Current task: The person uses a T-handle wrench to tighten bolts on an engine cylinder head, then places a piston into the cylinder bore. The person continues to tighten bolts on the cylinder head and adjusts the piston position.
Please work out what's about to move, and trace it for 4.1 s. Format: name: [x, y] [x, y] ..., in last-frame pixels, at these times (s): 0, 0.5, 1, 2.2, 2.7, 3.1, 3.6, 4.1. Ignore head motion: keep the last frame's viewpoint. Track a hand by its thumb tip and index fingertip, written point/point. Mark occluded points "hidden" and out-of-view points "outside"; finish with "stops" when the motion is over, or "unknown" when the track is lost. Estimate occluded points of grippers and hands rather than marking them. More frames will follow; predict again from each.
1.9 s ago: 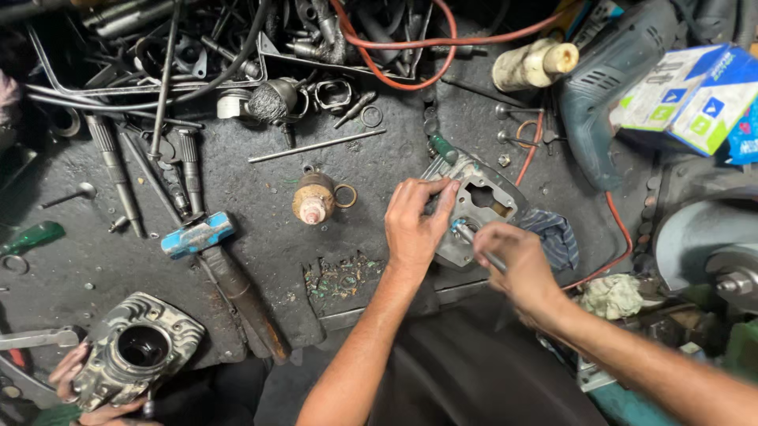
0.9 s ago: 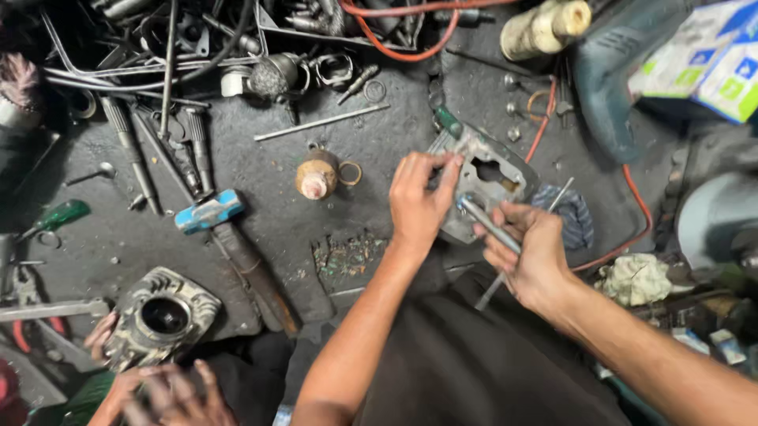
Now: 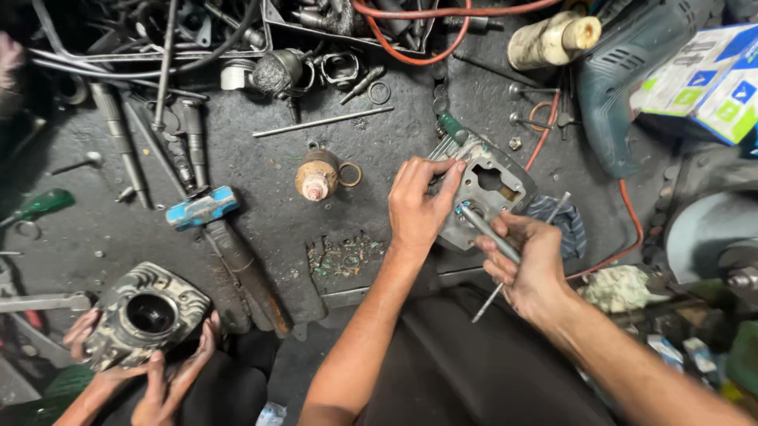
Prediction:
steel T-handle wrench: [495, 238] [481, 223] [495, 235] [489, 231] [498, 235] [499, 242] [489, 224] [493, 230]
left hand: [459, 169]/[449, 168] [451, 155]/[440, 157] [458, 166]/[446, 167] [455, 158]/[446, 158] [461, 166]/[451, 167] [456, 157]/[446, 158] [464, 166]/[454, 167] [455, 157]/[445, 157]
right hand: [481, 251]/[484, 232] [492, 262]/[476, 229] [475, 247]/[485, 214] [527, 263]/[505, 235] [486, 247]/[492, 234] [554, 256]/[550, 234] [486, 248]/[487, 232] [531, 283]/[497, 245]

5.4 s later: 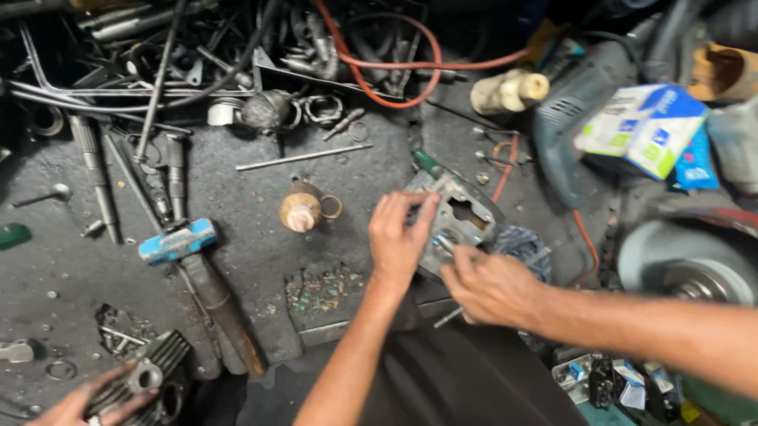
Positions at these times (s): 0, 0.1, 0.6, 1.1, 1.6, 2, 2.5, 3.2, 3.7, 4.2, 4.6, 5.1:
steel T-handle wrench: [457, 253] [460, 253] [468, 262] [456, 252] [465, 260] [460, 261] [473, 265] [466, 261] [455, 262] [469, 263] [458, 258] [458, 254]
left hand: [433, 200]/[424, 201] [436, 201]/[425, 201] [430, 191]/[421, 191] [436, 203]/[426, 203] [430, 195]/[422, 196] [439, 206]/[429, 205] [432, 198]/[420, 200] [431, 198]/[421, 199] [427, 196]/[416, 199] [431, 197]/[418, 200] [428, 194]/[417, 198] [430, 181]/[416, 183]
right hand: [469, 289]/[467, 269] [464, 289]/[461, 268] [509, 280]/[478, 252] [457, 281]/[452, 255] [498, 309]/[463, 267] [463, 299]/[461, 273] [526, 274]/[537, 238] [460, 247]/[456, 235] [452, 280]/[439, 247] [470, 264]/[460, 247] [461, 284]/[451, 259] [453, 243]/[446, 236]

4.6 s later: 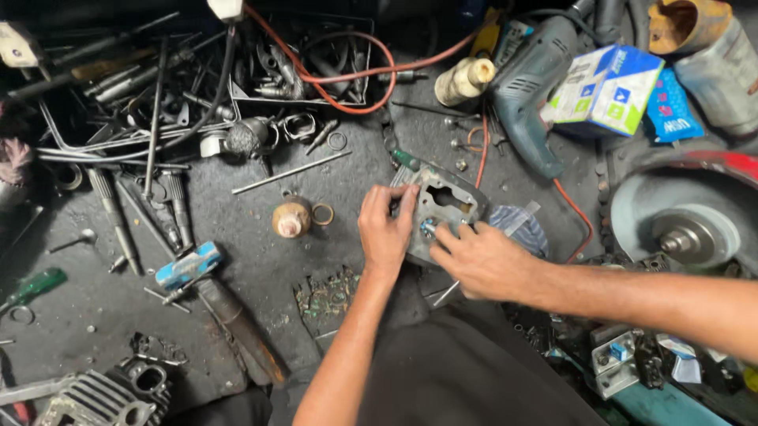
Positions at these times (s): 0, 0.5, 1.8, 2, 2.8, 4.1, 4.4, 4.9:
steel T-handle wrench: [456, 246] [434, 237] [473, 268] [474, 274] [432, 217] [457, 242] [563, 294] [582, 217]
grey finned cylinder head: [437, 209] [435, 204] [443, 212] [444, 207] [449, 203] [447, 200] [436, 199] [420, 198]
left hand: [415, 189]/[405, 194] [413, 177]/[401, 181] [416, 196]/[408, 201] [416, 184]/[405, 190] [432, 187]/[423, 190] [425, 175]/[414, 179] [414, 169]/[400, 171] [394, 168]/[385, 169]
right hand: [463, 271]/[449, 248] [446, 232]/[440, 227] [484, 219]/[462, 214] [481, 235]/[479, 197] [465, 258]/[465, 241] [489, 214]/[454, 225] [602, 301]/[585, 300] [536, 227]/[529, 203]

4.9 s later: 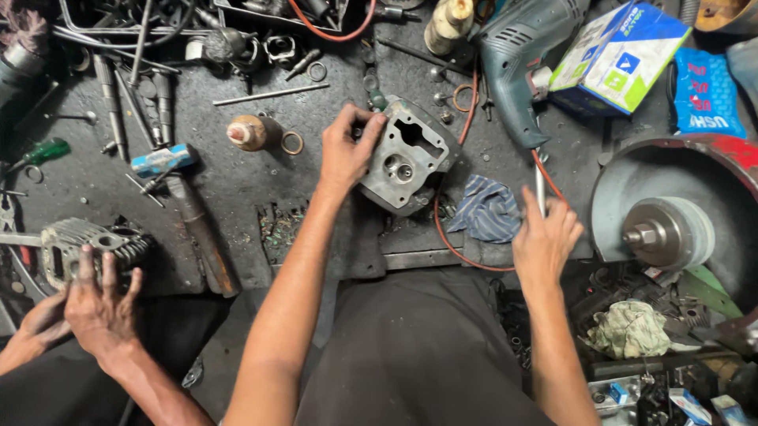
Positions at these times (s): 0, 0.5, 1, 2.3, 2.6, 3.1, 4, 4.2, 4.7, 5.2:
grey finned cylinder head: [404, 155] [394, 154] [400, 148] [408, 153] [367, 160] [383, 175] [388, 165] [385, 165] [384, 162] [381, 140]
blue striped rag: [487, 209] [487, 215] [459, 193] [479, 191] [495, 181] stops
small steel engine valve: [439, 98] [439, 98] [439, 98] [439, 98] [439, 98] [448, 139] [399, 176] [398, 156] [393, 142] hidden
left hand: [382, 117]/[375, 118] [370, 118]/[361, 122] [382, 101]/[373, 103] [394, 116]/[373, 120] [325, 144]/[327, 159] [382, 217]/[374, 207] [405, 226]/[410, 229] [414, 222]/[420, 224] [417, 206]/[429, 202] [400, 145]/[367, 119]
right hand: [529, 217]/[526, 190] [483, 246]/[500, 231] [462, 196]/[460, 167] [497, 171]/[501, 149] [456, 107]/[465, 79] [456, 135]/[463, 110] [405, 175]/[412, 169] [406, 156]/[416, 140] [401, 141]/[400, 117] [393, 103]/[385, 87]

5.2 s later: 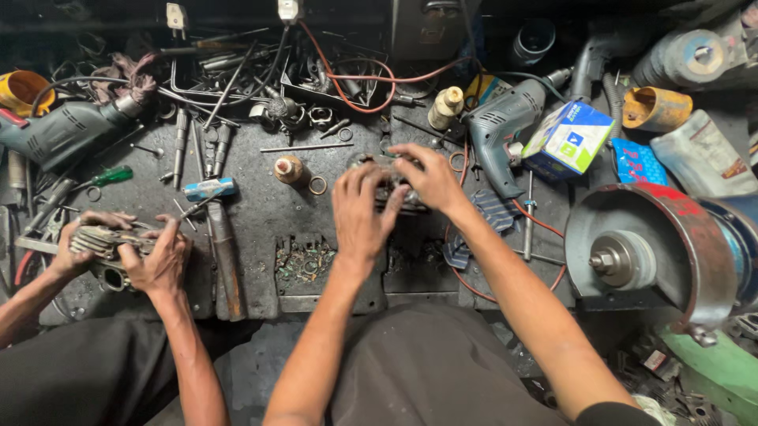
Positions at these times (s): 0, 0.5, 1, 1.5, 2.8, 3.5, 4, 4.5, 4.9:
grey finned cylinder head: [391, 189] [394, 161] [389, 172] [391, 167] [391, 172] [380, 184] [376, 223] [382, 225] [382, 233]
left hand: [407, 191]/[383, 169] [408, 192]/[396, 130] [382, 200]/[387, 144] [382, 195]/[388, 137] [408, 212]/[391, 151] [386, 205]/[330, 176] [372, 249]/[361, 239] [381, 251]/[363, 237] [369, 240]/[341, 199]
right hand: [402, 164]/[396, 153] [397, 133]/[390, 129] [397, 145]/[381, 138] [397, 137]/[384, 130] [403, 146]/[392, 142] [411, 159]/[392, 154] [391, 240]/[384, 223] [490, 109]/[490, 102] [469, 164]/[462, 158]

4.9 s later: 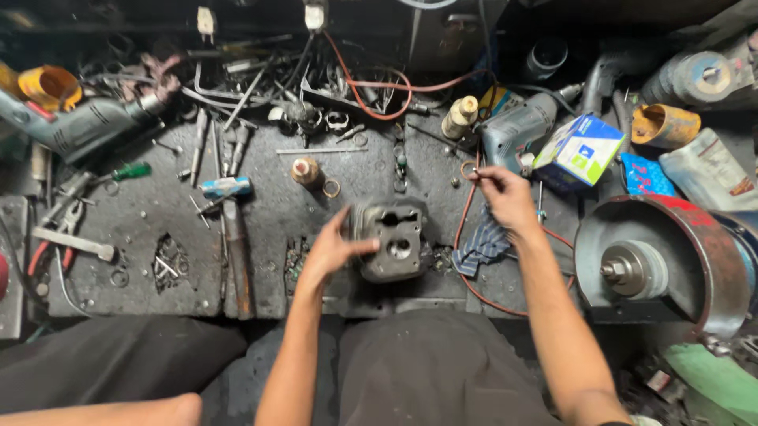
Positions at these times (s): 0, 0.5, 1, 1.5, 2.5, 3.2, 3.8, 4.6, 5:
steel T-handle wrench: [541, 215] [541, 215] [541, 215] [540, 264] [430, 246] [408, 221] [400, 199] [408, 204] [406, 191]
grey finned cylinder head: [391, 239] [391, 219] [396, 225] [400, 222] [426, 218] [431, 222] [432, 222] [438, 217] [438, 216]
small steel engine valve: [474, 175] [453, 165] stops
left hand: [378, 245]/[351, 203] [360, 202]/[349, 183] [373, 188]/[373, 183] [369, 187]/[369, 182] [401, 185]/[402, 180] [407, 192]/[405, 191] [416, 211]/[415, 204] [420, 198]/[418, 195] [420, 203]/[419, 197]
right hand: [480, 174]/[473, 167] [471, 171]/[481, 151] [518, 288]/[534, 262] [541, 291]/[553, 284] [442, 270]/[439, 240] [442, 251]/[446, 243] [439, 272]/[436, 277] [456, 285]/[458, 257] [453, 247]/[431, 256]

